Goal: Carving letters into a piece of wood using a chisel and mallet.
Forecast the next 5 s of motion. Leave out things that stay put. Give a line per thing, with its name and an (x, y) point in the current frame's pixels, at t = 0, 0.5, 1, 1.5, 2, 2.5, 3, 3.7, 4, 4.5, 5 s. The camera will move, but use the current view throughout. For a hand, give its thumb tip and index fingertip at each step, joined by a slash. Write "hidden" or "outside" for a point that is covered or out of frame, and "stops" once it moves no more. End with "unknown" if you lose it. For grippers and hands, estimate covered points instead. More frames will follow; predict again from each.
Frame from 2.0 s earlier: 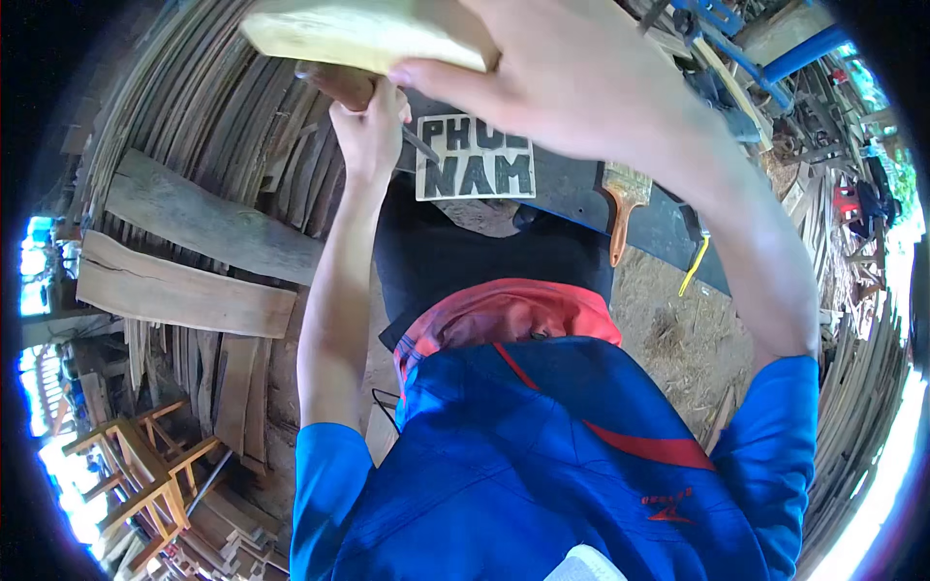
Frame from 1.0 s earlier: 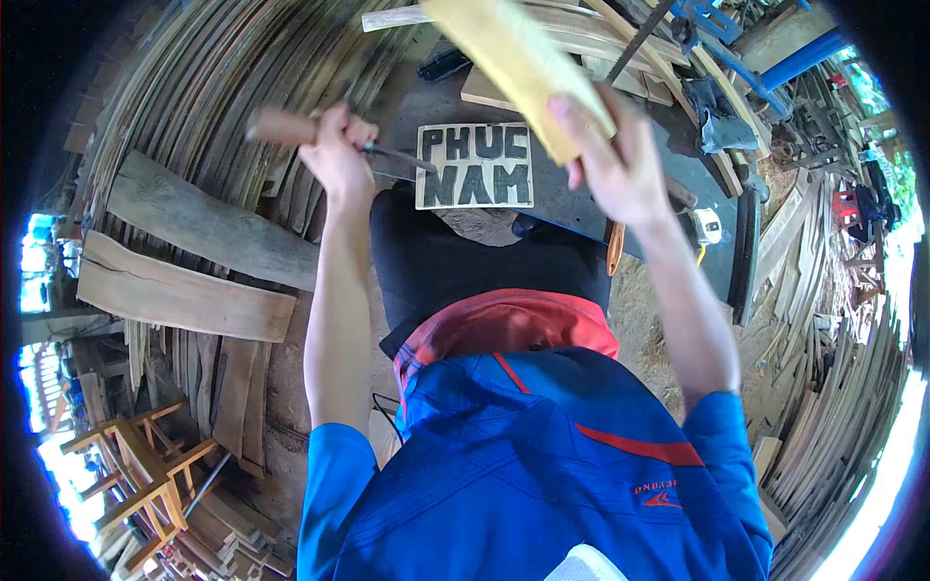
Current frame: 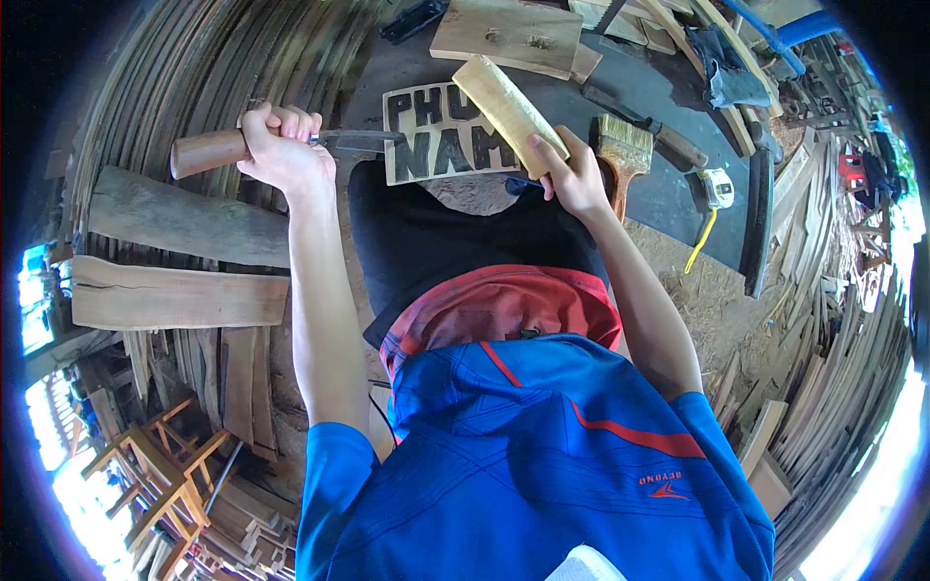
chisel with brown wooden handle: (283, 142) (290, 159) (286, 168) (285, 168) (289, 147) (324, 145) (327, 135) (317, 122) (300, 123) (283, 131) (266, 140)
pale wooden block mallet: (511, 116) (510, 119) (508, 118) (505, 121) (506, 103) (414, 48) (437, 63) outside (256, 45) (157, 24) (531, 91)
left hand: (265, 105)/(267, 133) (249, 131)/(263, 166) (246, 147)/(259, 175) (249, 145)/(265, 175) (261, 119)/(268, 147) (329, 106)/(321, 116) (335, 99)/(326, 120) (325, 78)/(313, 100) (290, 82)/(292, 74) (320, 89)/(310, 76) (230, 108)/(243, 127)
right hand: (533, 139)/(536, 153) (532, 142)/(536, 159) (529, 143)/(532, 157) (530, 145)/(535, 160) (528, 126)/(533, 141) (469, 100)/(483, 80) (481, 107)/(498, 94) (481, 32)/(504, 21) (304, 87)/(378, 17) (230, 102)/outside (558, 119)/(550, 128)

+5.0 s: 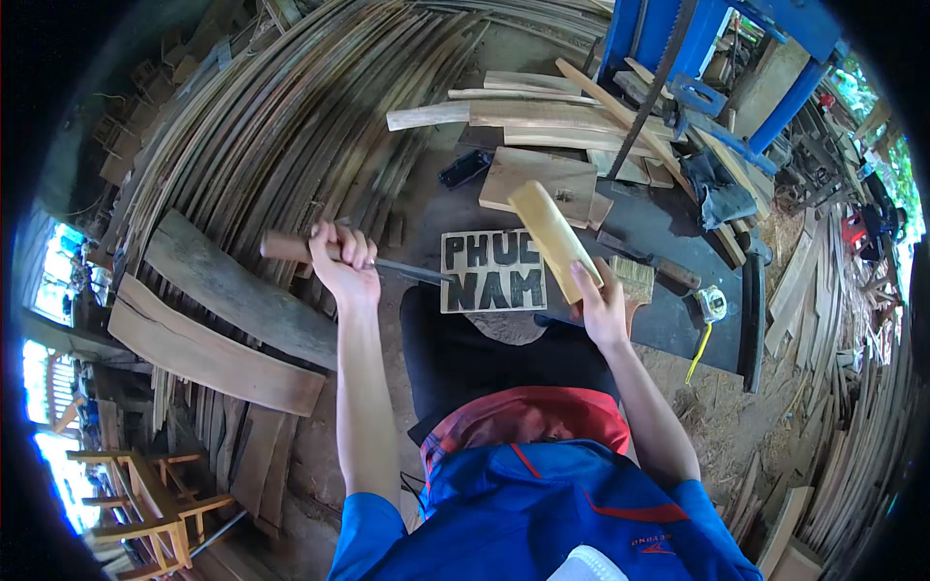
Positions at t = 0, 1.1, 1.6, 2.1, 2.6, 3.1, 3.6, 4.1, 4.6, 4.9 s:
chisel with brown wooden handle: (349, 257) (404, 203) (428, 207) (405, 217) (400, 220) (424, 217) (421, 221) (425, 225) (433, 222) (443, 227)
pale wooden block mallet: (555, 241) (561, 254) (560, 253) (559, 253) (558, 254) (559, 253) (575, 160) (423, 180) (415, 169) (517, 139)
left hand: (323, 221)/(331, 240) (418, 178)/(407, 177) (446, 193)/(442, 185) (406, 196)/(407, 191) (404, 199)/(401, 195) (432, 203)/(430, 199) (435, 210)/(429, 204) (440, 214)/(434, 200) (452, 213)/(442, 198) (464, 221)/(448, 213)
right hand: (575, 265)/(569, 271) (579, 276)/(575, 280) (577, 275)/(575, 279) (576, 274)/(575, 277) (574, 275)/(573, 278) (576, 274)/(574, 276) (537, 209)/(575, 134) (472, 224)/(504, 166) (487, 234)/(515, 171) (558, 213)/(570, 190)

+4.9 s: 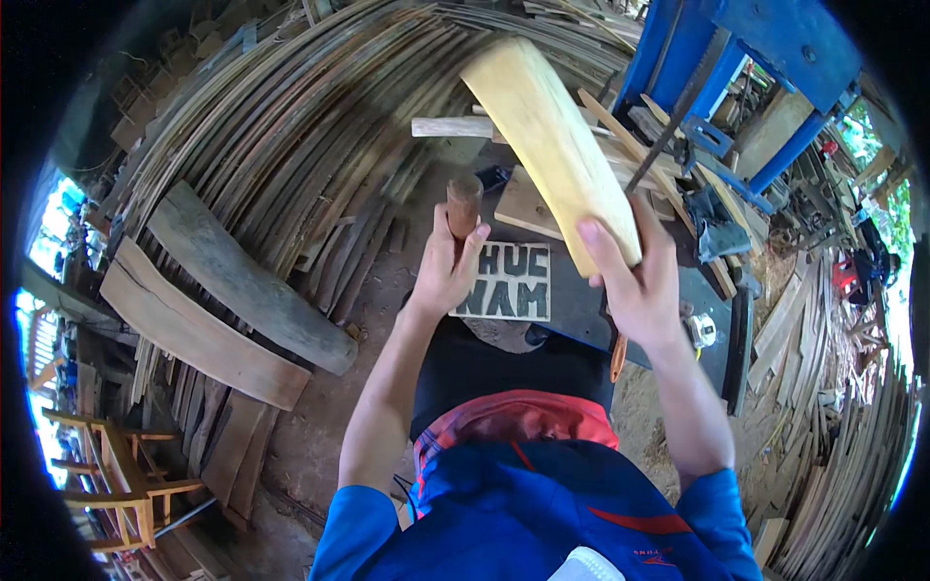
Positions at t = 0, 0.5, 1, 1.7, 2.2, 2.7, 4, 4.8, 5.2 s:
chisel with brown wooden handle: (462, 229) (403, 233) (439, 219) (443, 223) (443, 220) (448, 218) (443, 219) (451, 233) (451, 235)
pale wooden block mallet: (552, 154) (550, 262) (543, 269) (542, 269) (542, 270) (543, 270) (542, 270) (546, 247) (477, 190)
left hand: (483, 226)/(467, 217) (412, 214)/(419, 222) (458, 209)/(456, 215) (460, 212)/(459, 215) (461, 210)/(459, 215) (466, 209)/(464, 212) (460, 210)/(459, 217) (469, 225)/(464, 232) (471, 222)/(468, 227)
right hand: (583, 222)/(591, 205) (561, 288)/(555, 291) (556, 295)/(552, 298) (554, 294)/(552, 297) (555, 296)/(552, 299) (554, 296)/(553, 298) (555, 297)/(553, 302) (560, 275)/(559, 280) (517, 259)/(561, 204)

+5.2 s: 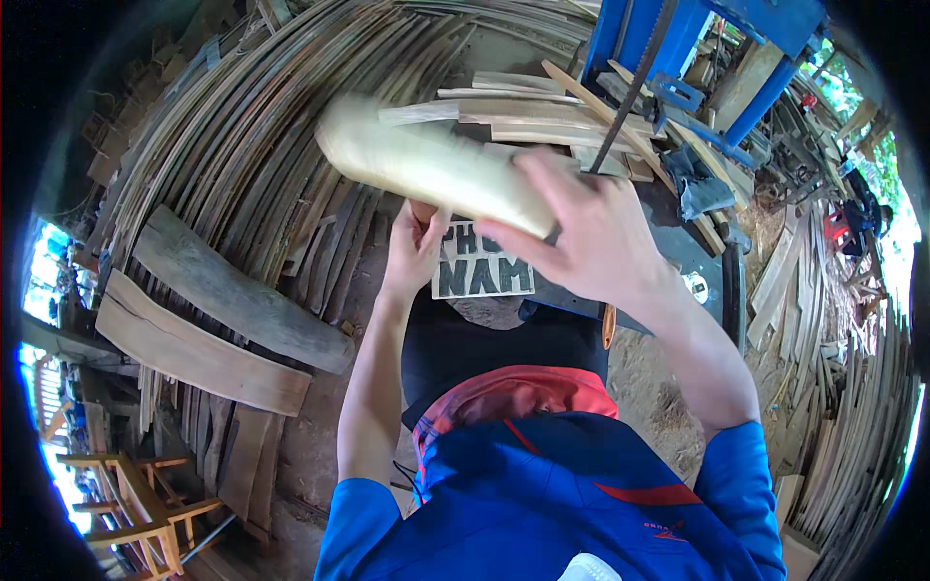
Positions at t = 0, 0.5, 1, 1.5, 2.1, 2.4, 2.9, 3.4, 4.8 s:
chisel with brown wooden handle: (426, 218) (425, 214) (432, 213) (427, 214) (338, 318) (312, 295) (391, 320) (408, 313) (417, 262)
pale wooden block mallet: (436, 167) (514, 71) (465, 164) (530, 184) (563, 262) (563, 259) (557, 270) (558, 263) (563, 254)
left hand: (444, 202)/(442, 208) (444, 206)/(441, 209) (452, 203)/(448, 208) (445, 206)/(441, 209) (277, 299)/(299, 309) (302, 261)/(319, 279) (428, 306)/(415, 284) (450, 311)/(449, 273) (445, 260)/(420, 259)
right hand: (484, 232)/(525, 171) (560, 148)/(593, 97) (517, 229)/(550, 181) (577, 232)/(586, 201) (583, 279)/(569, 289) (584, 273)/(569, 283) (574, 289)/(568, 296) (569, 283)/(565, 291) (577, 273)/(569, 281)

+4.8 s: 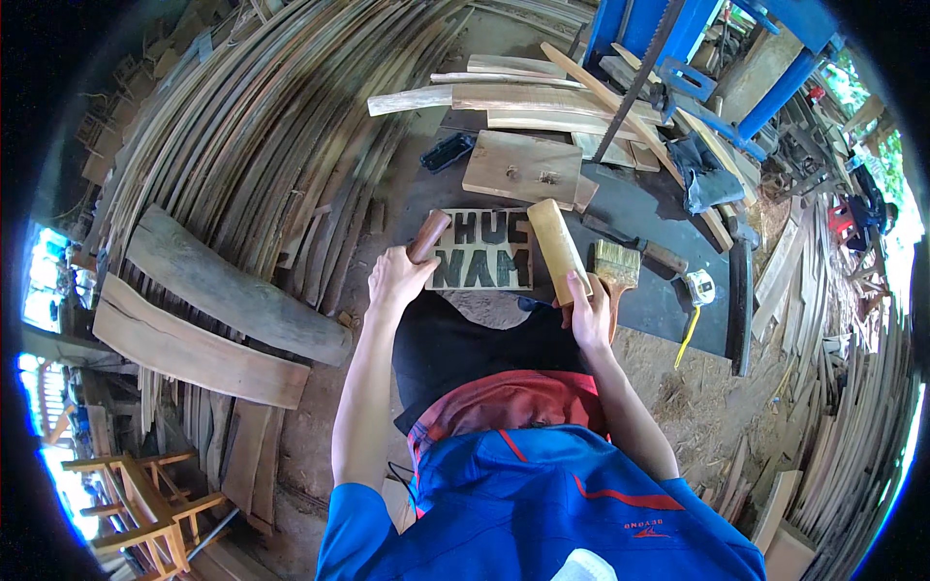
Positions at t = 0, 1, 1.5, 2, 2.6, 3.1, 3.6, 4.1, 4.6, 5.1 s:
chisel with brown wooden handle: (407, 264) (382, 243) (400, 226) (395, 230) (389, 225) (389, 223) (393, 218) (395, 221) (446, 211) (455, 215)
left hand: (436, 262)/(410, 260) (394, 212)/(393, 236) (404, 202)/(398, 224) (392, 203)/(390, 228) (380, 198)/(381, 226) (381, 196)/(381, 225) (386, 185)/(386, 216) (393, 195)/(388, 223) (474, 206)/(459, 219) (486, 213)/(476, 212)

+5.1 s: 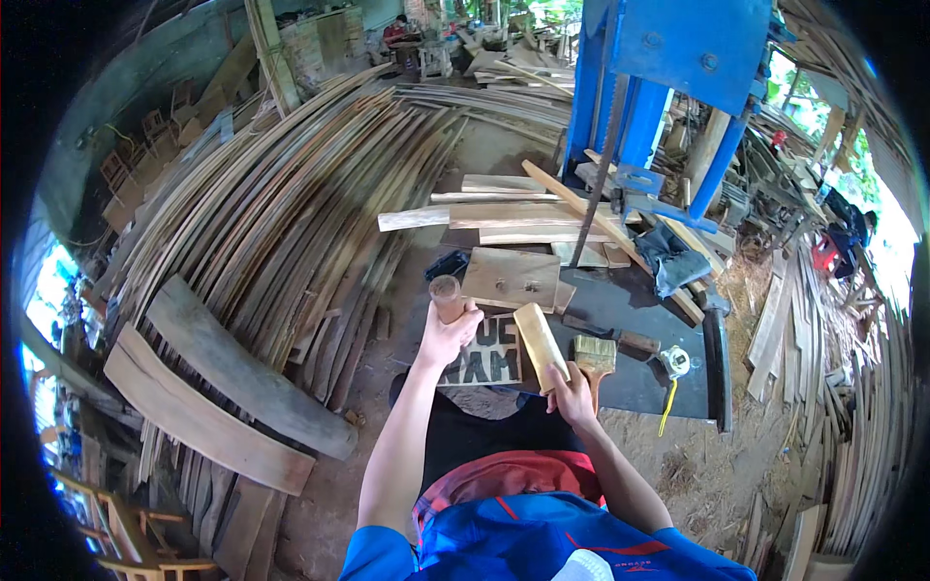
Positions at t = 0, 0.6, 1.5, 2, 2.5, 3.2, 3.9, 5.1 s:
chisel with brown wooden handle: (453, 315) (441, 312) (363, 362) (395, 400) (413, 385) (418, 312) (416, 310) (407, 308)
pale wooden block mallet: (542, 349) (537, 243) (556, 382) (551, 371) (554, 369) (535, 329) (523, 337) (523, 336)
left hand: (479, 313)/(470, 312) (465, 302)/(452, 317) (363, 331)/(360, 361) (431, 390)/(413, 376) (445, 366)/(424, 359) (414, 287)/(414, 309) (410, 286)/(408, 304) (394, 278)/(394, 301)
right hand: (549, 368)/(552, 378) (563, 317)/(578, 286) (574, 395)/(571, 401) (564, 386)/(565, 395) (570, 383)/(567, 394) (553, 352)/(541, 355) (539, 356)/(535, 362) (540, 356)/(536, 366)

